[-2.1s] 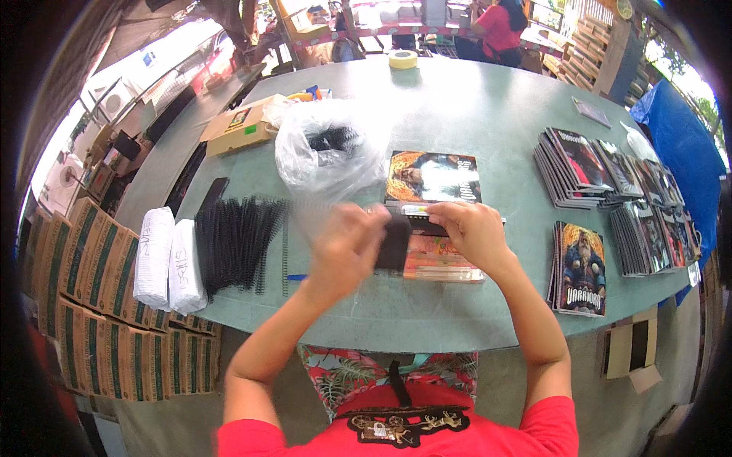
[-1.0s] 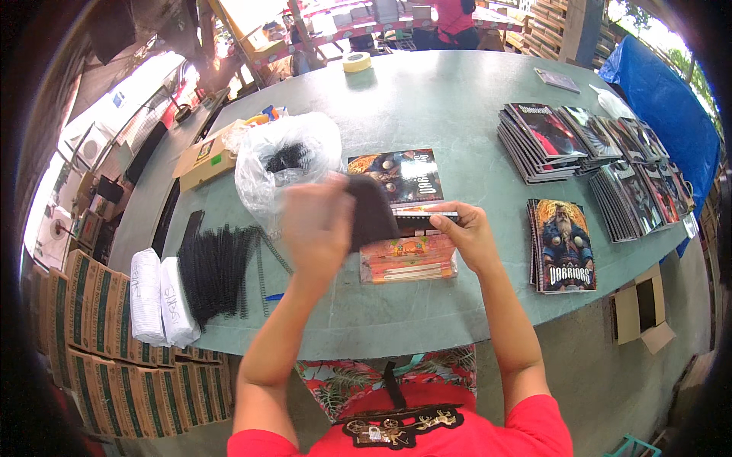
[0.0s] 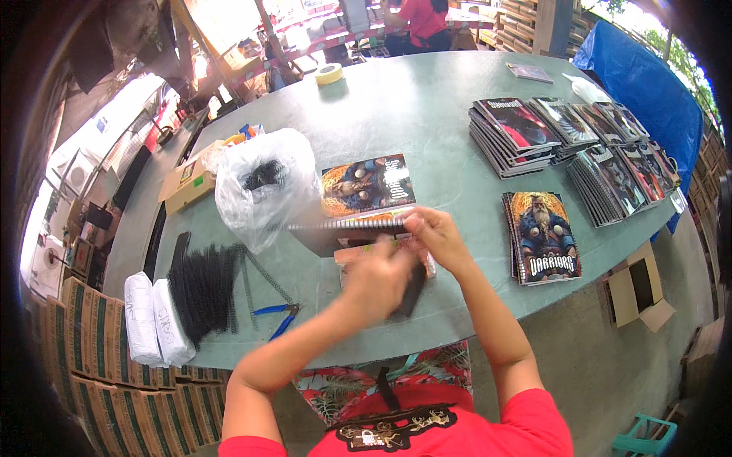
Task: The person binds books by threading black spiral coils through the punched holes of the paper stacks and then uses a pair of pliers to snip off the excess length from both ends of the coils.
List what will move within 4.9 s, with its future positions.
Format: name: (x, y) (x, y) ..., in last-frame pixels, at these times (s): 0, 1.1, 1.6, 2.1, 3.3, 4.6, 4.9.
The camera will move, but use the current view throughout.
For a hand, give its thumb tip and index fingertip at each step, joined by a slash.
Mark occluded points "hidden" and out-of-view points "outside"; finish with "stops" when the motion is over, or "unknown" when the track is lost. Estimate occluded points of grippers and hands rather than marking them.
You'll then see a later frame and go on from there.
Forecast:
black rubber pad: (409, 291) (392, 317) stops
blue-handled pliers: (280, 316) (280, 316) (273, 282) (277, 270) (291, 288) (313, 303) (327, 304)
Warriors notebook: (349, 236) (331, 244) (296, 260) (285, 268) (368, 197) (537, 232) (502, 248)
black spiral coil: (349, 225) (347, 221) (303, 239) (327, 242) (428, 151) (515, 237) hidden
left hand: (400, 272)/(404, 250) (331, 262)/(320, 242) (290, 300)/(291, 282) (299, 277)/(301, 262) (300, 290)/(306, 279) (315, 315)/(307, 293) (339, 315)/(325, 291)
right hand: (408, 217)/(396, 223) (420, 218)/(415, 209) (325, 241)/(312, 215) (308, 246)/(282, 244) (453, 205)/(449, 179) (508, 234)/(527, 200) (402, 194)/(390, 181)

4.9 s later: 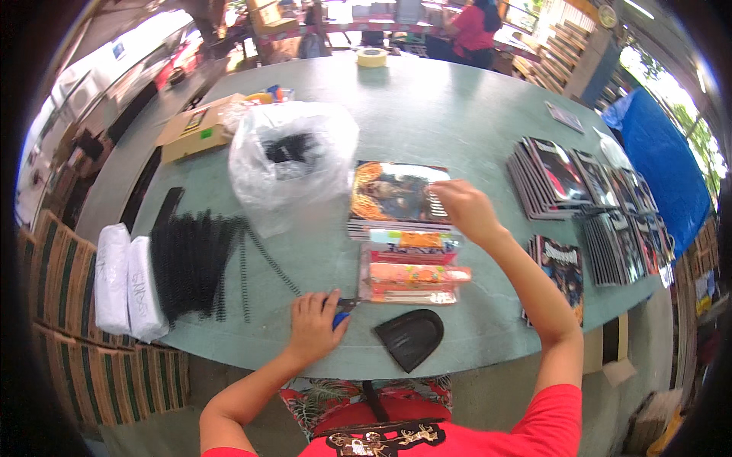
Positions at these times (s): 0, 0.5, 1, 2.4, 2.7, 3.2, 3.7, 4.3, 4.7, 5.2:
black rubber pad: (409, 338) (409, 338) (409, 338) (409, 338) (409, 338) (409, 338) (409, 338) (409, 338) (426, 350) (345, 263)
blue-handled pliers: (341, 312) (338, 313) (330, 322) stops
Warriors notebook: hidden hidden (388, 210) (411, 262) (417, 259) (417, 252) (418, 258) (418, 252) (420, 254) (400, 254)
Warriors notebook: hidden hidden (395, 199) (417, 227) stops
Warriors notebook: hidden hidden (393, 197) (438, 234) stops
black spiral coil: (272, 262) (272, 262) (272, 262) hidden (264, 262) (253, 273) (263, 263) (327, 231) (303, 269) (360, 247)
left hand: (343, 322)/(334, 294) (347, 325)/(335, 298) (356, 235)/(342, 198) (276, 230)/(284, 211) (334, 226)/(339, 213) (327, 258)/(324, 246) (340, 250)/(334, 236) (331, 239)/(327, 231) (428, 324)/(427, 303) (340, 269)/(343, 250)
right hand: (440, 211)/(432, 195) (377, 228)/(358, 212) (392, 198)/(362, 175) (384, 265)/(389, 224) (365, 255)/(358, 215) (347, 248)/(366, 239) (351, 248)/(355, 239) (354, 236)/(362, 228) (347, 254)/(344, 242) (417, 246)/(421, 243)

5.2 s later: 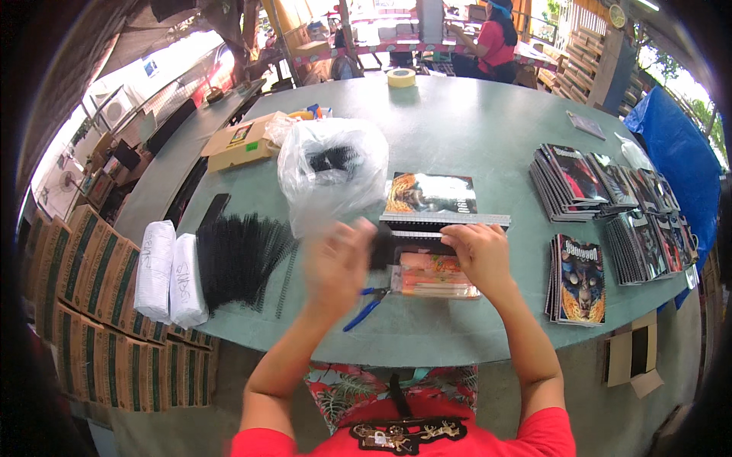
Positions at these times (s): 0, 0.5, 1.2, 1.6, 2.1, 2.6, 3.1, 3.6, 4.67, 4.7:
black rubber pad: (381, 246) (377, 231) (424, 254) (435, 273) (456, 253) (455, 317) (446, 322) stops
blue-handled pliers: (368, 304) (368, 304) (368, 304) (368, 304) (368, 304) (368, 304) (364, 302) (360, 301) (349, 264) (352, 252)
Warriors notebook: (429, 244) (426, 240) (453, 240) (453, 237) (485, 243) (450, 246) (427, 246) (417, 254) (434, 247) (433, 248)
black spiral coil: (395, 234) (407, 234) (347, 231) (414, 222) (407, 222) (429, 234) (412, 230) (407, 242) (434, 238) (434, 239)
left hand: (377, 254)/(379, 236) (368, 237)/(369, 220) (399, 232)/(406, 217) (420, 243)/(430, 229) (439, 234)/(449, 218) (456, 288)/(464, 276) (479, 253)/(483, 243) (348, 314)/(354, 291) (358, 256)/(367, 269) (357, 258)/(361, 264)
right hand: (444, 237)/(448, 235) (439, 242)/(440, 238) (446, 238)/(444, 230) (474, 238)/(467, 236) (482, 234)/(463, 235) (483, 237)/(462, 243) (473, 251)/(470, 240) (440, 261)/(438, 236) (374, 236)/(377, 226) (373, 237)/(376, 225)

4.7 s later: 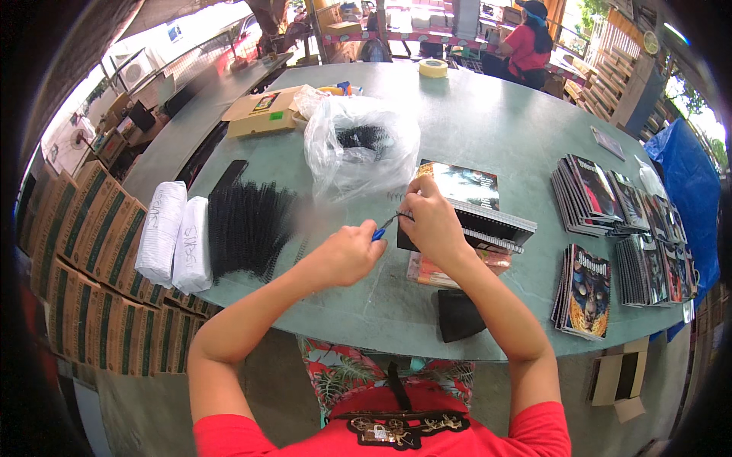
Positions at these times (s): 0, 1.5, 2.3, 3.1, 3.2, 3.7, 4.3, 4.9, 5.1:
black rubber pad: (460, 316) (460, 316) (460, 316) (460, 316) (460, 316) (460, 316) (460, 316) (463, 334) (438, 272)
blue-handled pliers: (379, 233) (346, 280) stops
Warriors notebook: (467, 239) (590, 296) stops
Warriors notebook: (486, 226) (486, 226) (485, 234) (476, 234) (483, 231) (458, 237) (483, 237) (482, 238) (464, 235)
black spiral coil: (463, 231) (571, 288) stops
black spiral coil: hidden hidden (401, 217) (384, 218) (390, 213) (388, 216) (387, 226) (375, 230) (388, 222)
left hand: (383, 241)/(384, 247) (265, 243)/(255, 244) (400, 222)/(397, 211) (384, 215)/(381, 204) (381, 216)/(377, 210) (381, 226)/(375, 222) (390, 236)/(386, 225) (463, 317)/(467, 299) (420, 279)/(430, 252)
right hand: (401, 221)/(405, 209) (559, 252)/(567, 247) (412, 221)/(429, 212) (399, 219)/(408, 210) (418, 210)/(424, 202) (548, 182)/(556, 168) (412, 232)/(417, 220) (420, 227)/(426, 219) (468, 229)/(472, 223)

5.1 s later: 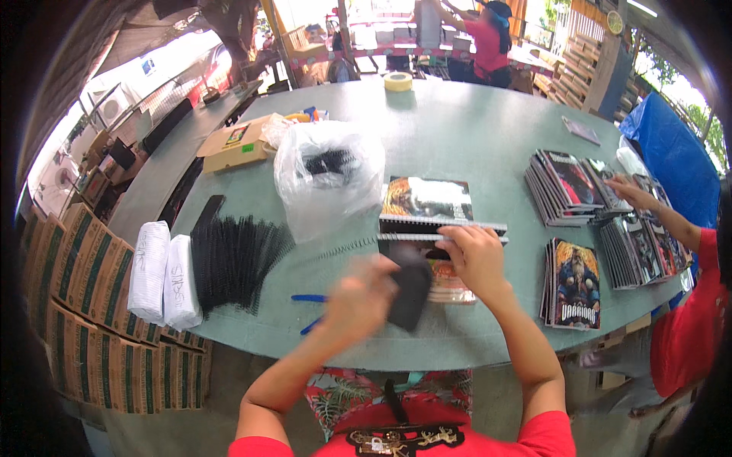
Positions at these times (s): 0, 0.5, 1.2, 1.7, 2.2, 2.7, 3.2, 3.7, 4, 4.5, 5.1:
black rubber pad: (408, 288) (395, 275) (394, 330) (383, 333) (388, 336) (393, 257) (416, 250) (444, 257) (457, 285) (436, 320) (436, 320)
Warriors notebook: (432, 247) (420, 248) (425, 251) (433, 247) (416, 252) (427, 245) (446, 249) (463, 247) (419, 242) (412, 251) (432, 257)
black spiral coil: (355, 244) (343, 245) (343, 250) (397, 243) (348, 246) (379, 238) (442, 242) (474, 238) (416, 231) (399, 243) (424, 251)
left hand: (394, 296)/(400, 268) (374, 263)/(388, 247) (391, 302)/(394, 288) (395, 248)/(388, 245) (396, 324)/(392, 303) (385, 269)/(387, 250) (410, 257)/(417, 240) (424, 239)/(432, 226) (453, 263)/(464, 246) (476, 261)/(479, 243) (359, 310)/(367, 285)
right hand: (435, 241)/(438, 234) (427, 245)/(426, 236) (405, 245)/(402, 237) (418, 248)/(414, 240) (406, 247)/(409, 236) (419, 243)/(425, 238) (461, 247)/(460, 244) (475, 240)/(460, 241) (489, 234)/(459, 237) (463, 259)/(459, 248) (472, 259)/(467, 239)

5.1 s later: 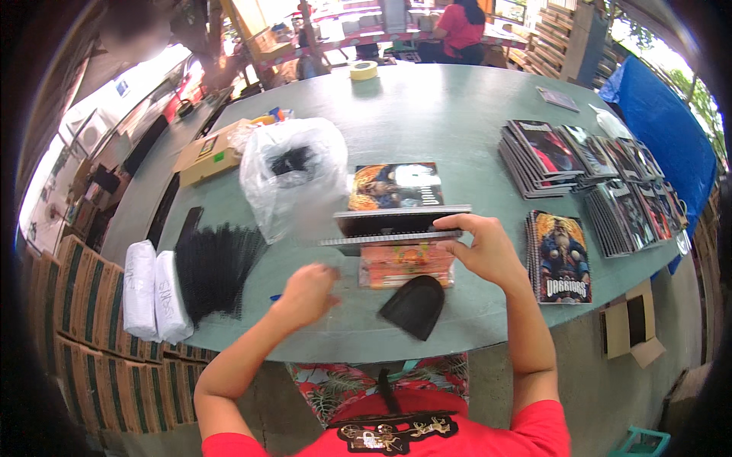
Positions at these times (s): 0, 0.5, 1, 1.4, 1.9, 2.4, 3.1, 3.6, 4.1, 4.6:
blue-handled pliers: (278, 298) (320, 252) (312, 246) (316, 247) (328, 314) stops
Warriors notebook: (395, 243) (396, 233) (396, 235) (399, 234) (397, 246) (584, 206) (559, 257) stops
black spiral coil: (389, 238) (378, 218) (385, 223) (397, 225) (402, 243) (462, 250) (534, 257) stops
black spiral coil: hidden hidden hidden hidden hidden hidden hidden hidden (280, 288) (336, 221)
left hand: (336, 303)/(342, 277) (320, 270)/(323, 255) (321, 256)/(314, 246) (325, 256)/(327, 258) (342, 251)/(340, 236) (258, 201)/(254, 190) (231, 289)/(227, 288) (286, 227)/(282, 208) (331, 233)/(326, 224) (324, 239)/(315, 218)
right hand: (442, 241)/(433, 221) (339, 222)/(324, 211) (337, 229)/(329, 222) (339, 227)/(341, 218) (394, 252)/(382, 237) (609, 230)/(605, 217) (385, 222)/(383, 193) (340, 226)/(352, 215) (346, 232)/(346, 222) (338, 225)/(344, 217)

